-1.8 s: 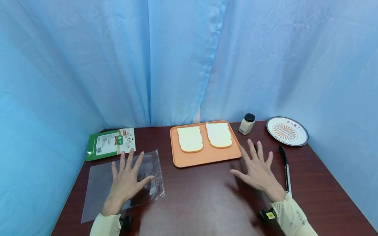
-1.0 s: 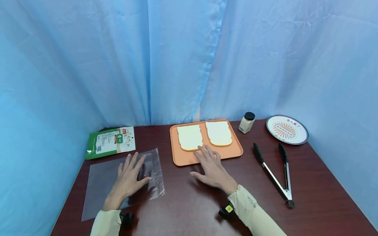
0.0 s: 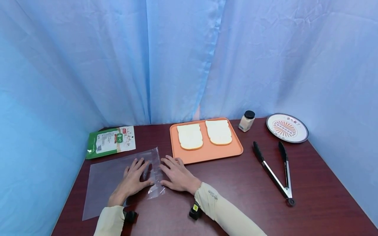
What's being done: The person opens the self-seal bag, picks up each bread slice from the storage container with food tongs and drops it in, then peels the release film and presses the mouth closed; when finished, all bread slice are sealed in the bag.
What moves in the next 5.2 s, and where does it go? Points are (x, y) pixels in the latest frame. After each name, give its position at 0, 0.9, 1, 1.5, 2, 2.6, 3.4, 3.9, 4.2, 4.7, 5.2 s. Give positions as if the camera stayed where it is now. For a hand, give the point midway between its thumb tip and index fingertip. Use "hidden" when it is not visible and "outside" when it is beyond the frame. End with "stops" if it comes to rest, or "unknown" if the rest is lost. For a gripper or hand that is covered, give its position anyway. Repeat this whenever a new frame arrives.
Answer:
left hand: (155, 170) (156, 172) (156, 172) (155, 170) (155, 167) (156, 167) (154, 166) (152, 164) stops

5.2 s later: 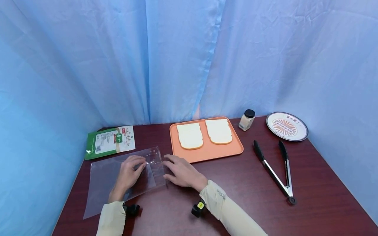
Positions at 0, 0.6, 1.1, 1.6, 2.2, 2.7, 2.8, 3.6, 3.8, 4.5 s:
right hand: (166, 168) (192, 161) (226, 158) (262, 157) (285, 167) (281, 168) (281, 168) (281, 169) (282, 169) (274, 161)

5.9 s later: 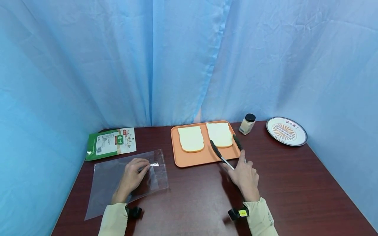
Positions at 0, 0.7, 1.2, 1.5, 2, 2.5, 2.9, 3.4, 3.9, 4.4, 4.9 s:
black-tipped metal tongs: (238, 165) (235, 164) (235, 164) (237, 164) (239, 164) (246, 167) (246, 169) (238, 174) (228, 176) (221, 177) (218, 177)
white bread slice: (220, 135) (220, 135) (220, 134) (220, 133) (221, 132) (222, 135) (217, 138) (200, 149) (188, 158) (179, 164) (175, 169)
right hand: (236, 156) (233, 156) (233, 156) (235, 156) (238, 158) (244, 162) (245, 165) (235, 172) (228, 175) (221, 176) (216, 177)

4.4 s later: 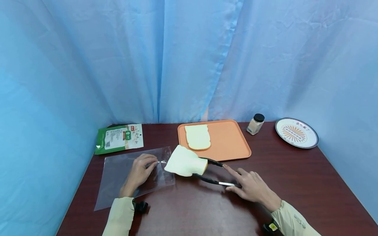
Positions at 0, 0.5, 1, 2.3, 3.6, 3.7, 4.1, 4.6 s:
clear self-seal bag: (136, 175) (137, 175) (138, 175) (141, 175) (143, 175) stops
black-tipped metal tongs: (227, 177) (224, 177) (220, 177) (207, 174) (201, 173) (200, 172) (198, 172) (195, 171)
white bread slice: (185, 162) (181, 167) (177, 171) (165, 174) (157, 174) (157, 174) (155, 174) (152, 174)
right hand: (227, 176) (222, 176) (219, 176) (206, 174) (198, 172) (198, 172) (196, 172) (194, 172)

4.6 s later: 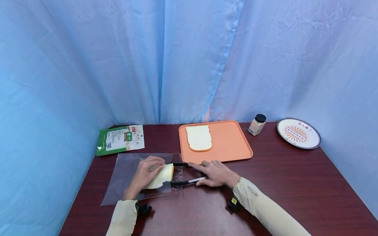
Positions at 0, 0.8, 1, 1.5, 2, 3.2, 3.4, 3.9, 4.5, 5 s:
black-tipped metal tongs: (197, 172) (191, 172) (191, 172) (188, 172) (187, 173) (181, 174) (181, 174) (183, 174) (186, 174) (192, 174)
white bread slice: (154, 175) (149, 175) (148, 175) (146, 175) (145, 176) (142, 178) (142, 178) stops
right hand: (195, 173) (191, 173) (190, 173) (188, 173) (187, 172) (183, 173) (183, 173) (183, 174) (185, 174) (191, 175)

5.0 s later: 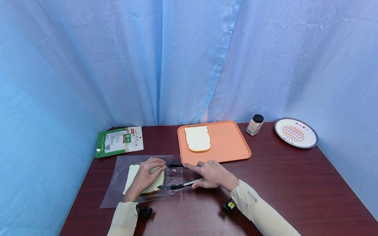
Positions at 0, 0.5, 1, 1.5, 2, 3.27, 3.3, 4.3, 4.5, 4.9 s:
black-tipped metal tongs: (191, 174) (203, 173) (218, 170) (224, 168) (224, 167) (211, 167) (211, 167) (211, 167) stops
right hand: (190, 175) (203, 173) (217, 170) (224, 167) (223, 165) (211, 163) (211, 163) (211, 163) (212, 163) (214, 162)

